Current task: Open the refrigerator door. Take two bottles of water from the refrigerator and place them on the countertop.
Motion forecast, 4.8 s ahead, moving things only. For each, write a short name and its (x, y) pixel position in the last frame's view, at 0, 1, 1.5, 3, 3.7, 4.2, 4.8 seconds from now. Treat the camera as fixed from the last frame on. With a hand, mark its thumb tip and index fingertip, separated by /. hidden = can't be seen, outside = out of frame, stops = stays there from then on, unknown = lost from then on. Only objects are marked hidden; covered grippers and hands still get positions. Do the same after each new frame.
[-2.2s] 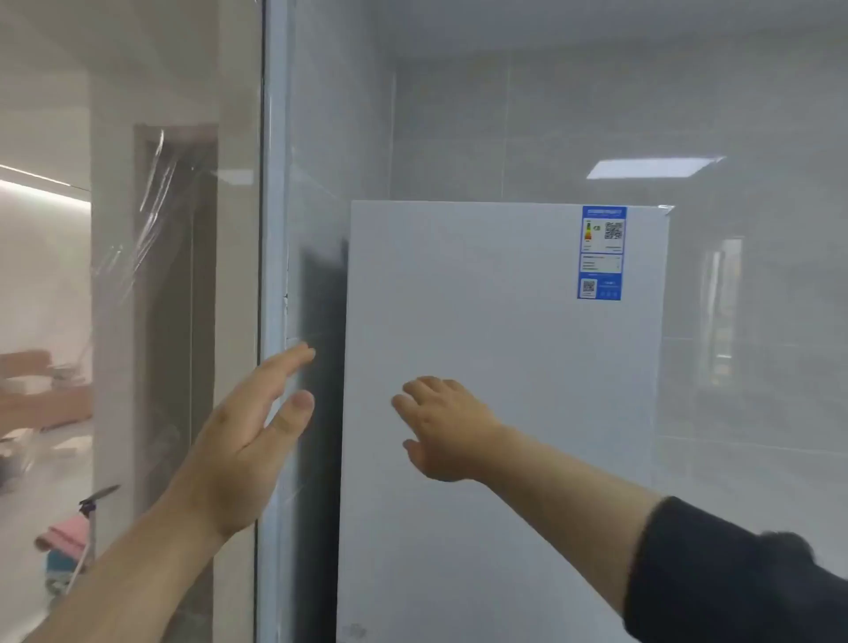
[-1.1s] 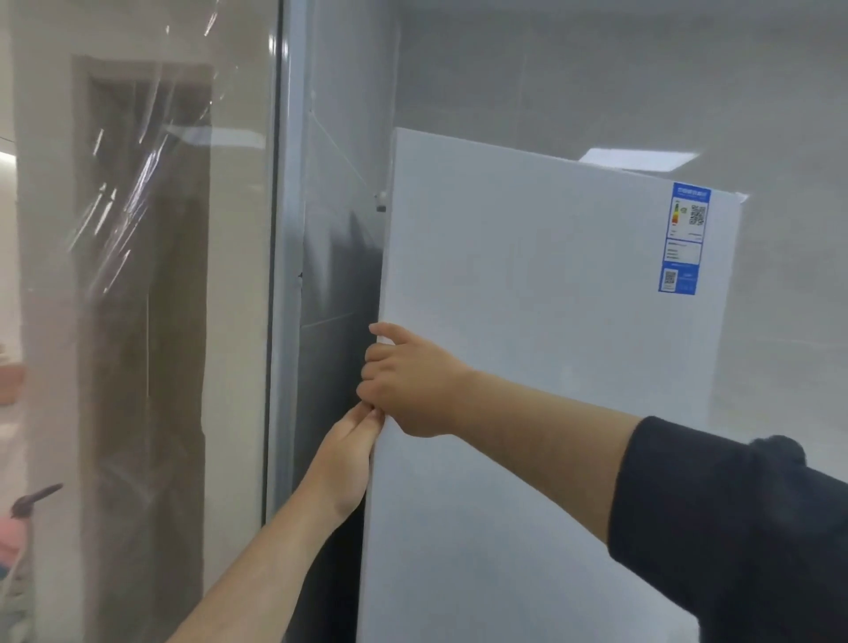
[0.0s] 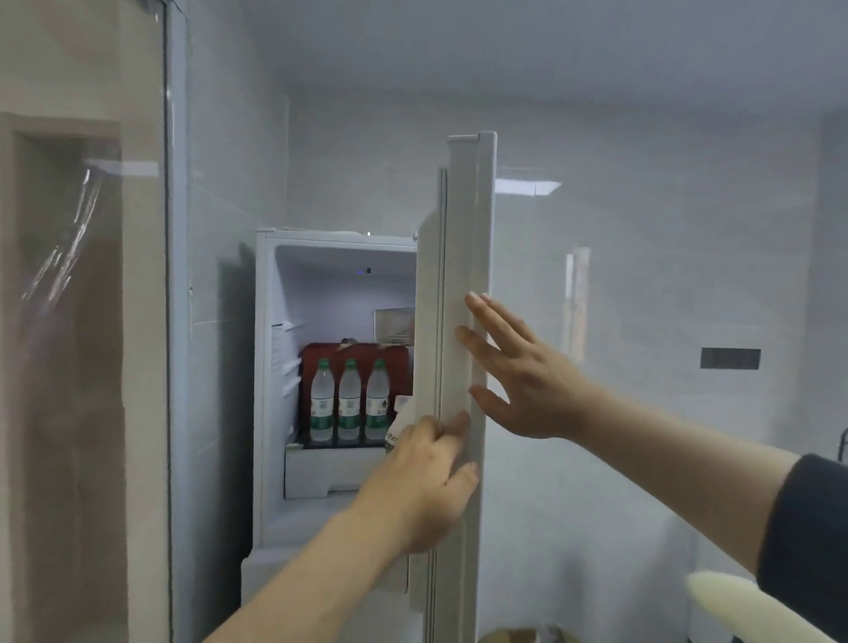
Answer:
white refrigerator door: (453, 398) (524, 394) (514, 388) stops
green-capped water bottle: (322, 402) (322, 402) (322, 402) (317, 391) (310, 366) (471, 459) hidden
green-capped water bottle: (348, 402) (348, 402) (348, 402) (343, 393) (344, 383) (570, 503) hidden
left hand: (472, 457)/(466, 409) (543, 460)/(539, 442) (288, 361)/(282, 329) (333, 391)/(320, 380) (335, 378)/(342, 346) (519, 490)/(550, 402) unknown
right hand: (470, 382)/(464, 329) (510, 375)/(500, 335) (347, 354)/(373, 322) (336, 376)/(344, 381) (344, 352)/(355, 351) (549, 407)/(570, 399) unknown

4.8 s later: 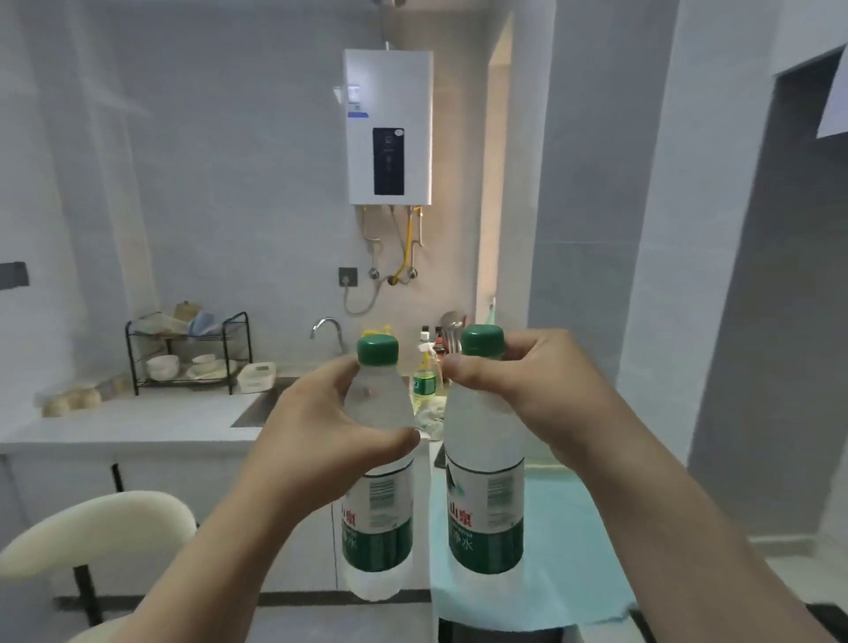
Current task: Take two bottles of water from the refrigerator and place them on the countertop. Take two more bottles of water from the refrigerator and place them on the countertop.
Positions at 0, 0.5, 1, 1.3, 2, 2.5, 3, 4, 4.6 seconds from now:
green-capped water bottle: (378, 468) (478, 433) (482, 466) stops
green-capped water bottle: (485, 464) (521, 438) (517, 460) (519, 466) stops
left hand: (417, 441)/(403, 373) (500, 422)/(487, 390) (498, 459)/(488, 436) (498, 458)/(490, 435) (465, 372)/(451, 346) (225, 341)/(176, 288) unknown
right hand: (438, 361)/(443, 352) (501, 402)/(510, 404) (506, 437)/(513, 438) (511, 443)/(516, 444) (500, 372)/(503, 358) (320, 333)/(289, 280) unknown

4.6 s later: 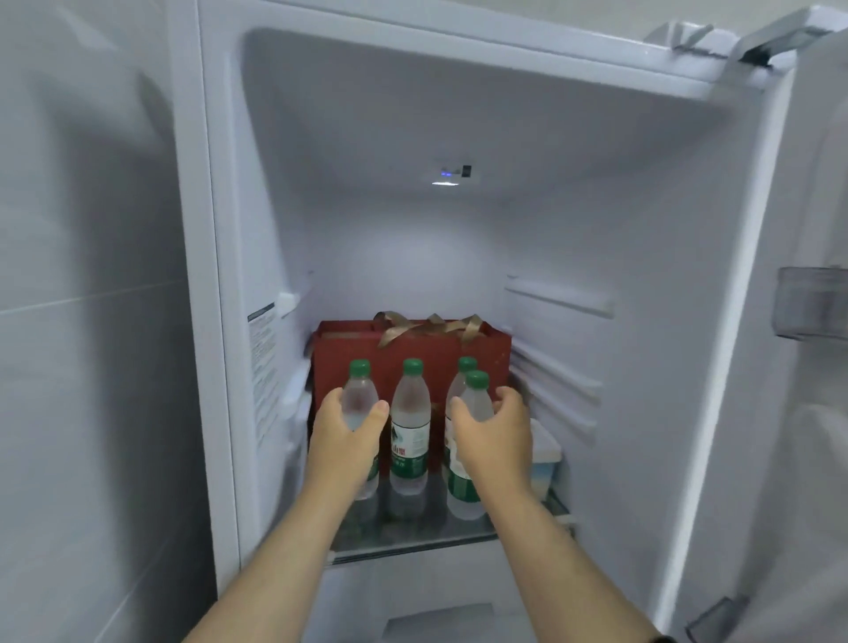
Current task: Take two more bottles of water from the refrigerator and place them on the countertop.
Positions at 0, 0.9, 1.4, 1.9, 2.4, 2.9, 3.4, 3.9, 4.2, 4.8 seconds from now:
green-capped water bottle: (360, 428) (363, 435) (353, 464) hidden hidden hidden hidden hidden hidden hidden
green-capped water bottle: (470, 445) (473, 450) (502, 476) outside hidden hidden hidden hidden hidden hidden
left hand: (380, 399)/(339, 381) (388, 439)/(358, 425) (384, 479)/(348, 444) unknown
right hand: (451, 397)/(493, 385) (452, 451)/(478, 437) (472, 477)/(510, 454) unknown

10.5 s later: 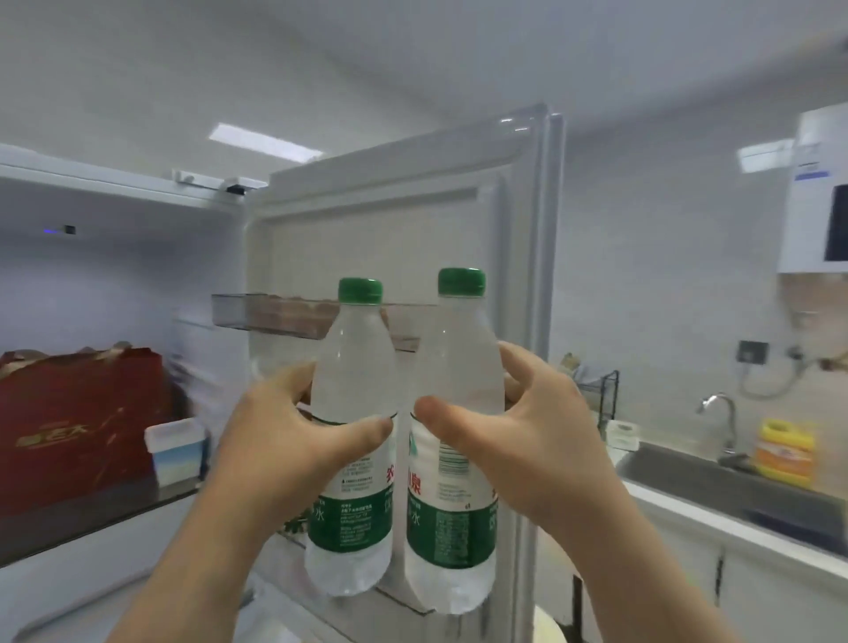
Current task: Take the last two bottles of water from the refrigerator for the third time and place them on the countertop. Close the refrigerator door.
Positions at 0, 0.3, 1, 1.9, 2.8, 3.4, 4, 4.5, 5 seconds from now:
green-capped water bottle: (352, 437) (572, 417) outside outside outside outside outside hidden hidden
green-capped water bottle: (454, 441) (749, 430) hidden outside outside outside outside hidden hidden
left hand: (391, 427)/(368, 381) (620, 423)/(602, 341) outside outside outside outside outside outside/(821, 336) (819, 380)/(689, 331)
right hand: (425, 415)/(438, 369) (701, 394)/(729, 343) unknown

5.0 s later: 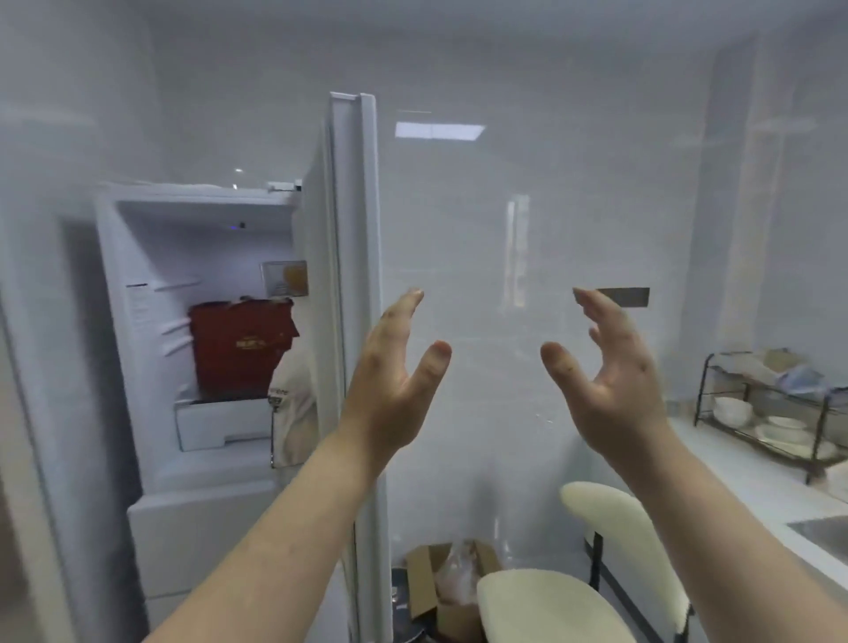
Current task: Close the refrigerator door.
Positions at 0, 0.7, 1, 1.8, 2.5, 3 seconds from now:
white refrigerator door: (338, 378) (310, 327) (252, 321) (159, 311) (216, 294) (204, 288)
left hand: (451, 338)/(420, 287) (342, 329)/(334, 297) (246, 325)/(240, 299) (35, 294)/(62, 293) (139, 291)/(80, 284) (126, 293)/(79, 283)
right hand: (548, 340)/(570, 290) (365, 350)/(346, 313) (289, 370)/(273, 306) (136, 339)/(124, 300) (158, 331)/(156, 303) (153, 335)/(158, 308)

